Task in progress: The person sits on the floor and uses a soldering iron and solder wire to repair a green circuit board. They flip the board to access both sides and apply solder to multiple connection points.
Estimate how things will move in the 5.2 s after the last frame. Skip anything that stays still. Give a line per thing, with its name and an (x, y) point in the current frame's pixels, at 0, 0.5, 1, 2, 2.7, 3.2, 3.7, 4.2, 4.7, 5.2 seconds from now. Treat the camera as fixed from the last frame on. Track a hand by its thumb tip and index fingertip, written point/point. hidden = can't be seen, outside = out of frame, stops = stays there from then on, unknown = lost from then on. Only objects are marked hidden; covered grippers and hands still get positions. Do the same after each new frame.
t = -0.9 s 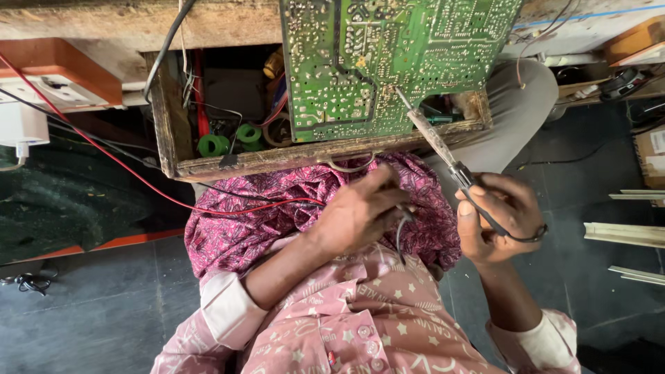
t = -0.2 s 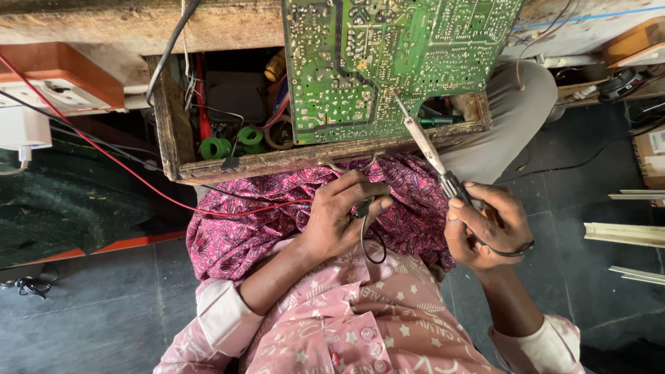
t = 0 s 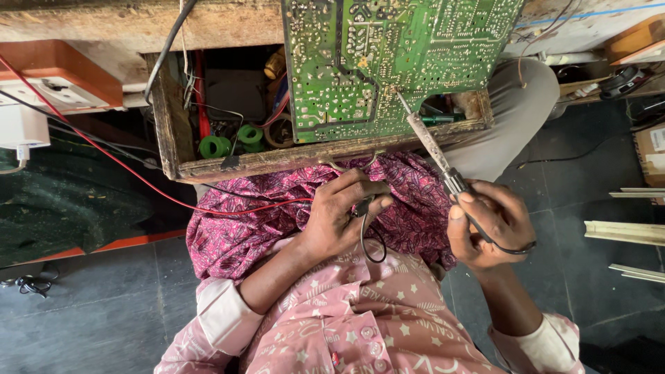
soldering iron with black handle: (451, 177) (459, 170) (440, 180) (466, 172) (514, 115) (529, 54) (527, 60) (521, 62) (522, 73) (515, 83)
black test probe with lead: (366, 205) (364, 203) (361, 203) (360, 202) (356, 198) (356, 198) (355, 199) (342, 199) (338, 193) (336, 194)
left hand: (389, 204)/(387, 190) (388, 203)/(388, 189) (385, 202)/(386, 190) (384, 200)/(384, 188) (383, 197)/(382, 184) (382, 198)/(382, 183) (382, 198)/(382, 184) (374, 189)/(373, 173) (366, 185)/(366, 168) (364, 184)/(364, 165)
right hand: (456, 206)/(463, 198) (467, 203)/(475, 190) (442, 211)/(459, 197) (485, 202)/(500, 175) (559, 130)/(553, 116) (590, 53)/(578, 56) (587, 56)/(576, 64) (581, 66)/(572, 66) (581, 76)/(570, 79) (573, 91)/(567, 86)

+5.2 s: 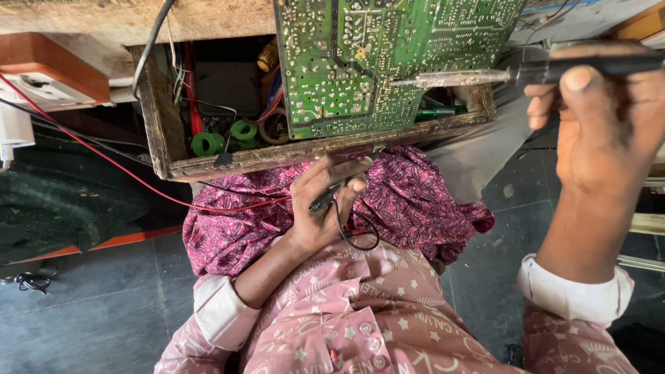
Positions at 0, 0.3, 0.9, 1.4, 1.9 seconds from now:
soldering iron with black handle: (517, 74) (482, 148) (436, 180) stops
black test probe with lead: (334, 190) (331, 190) (327, 189) (316, 183) (339, 153)
left hand: (362, 180)/(361, 160) (359, 179)/(359, 161) (356, 178)/(356, 161) (347, 167)/(343, 151) (361, 139)/(359, 119)
right hand: (578, 82)/(572, 77) (501, 170)/(529, 142) (440, 209)/(455, 199) stops

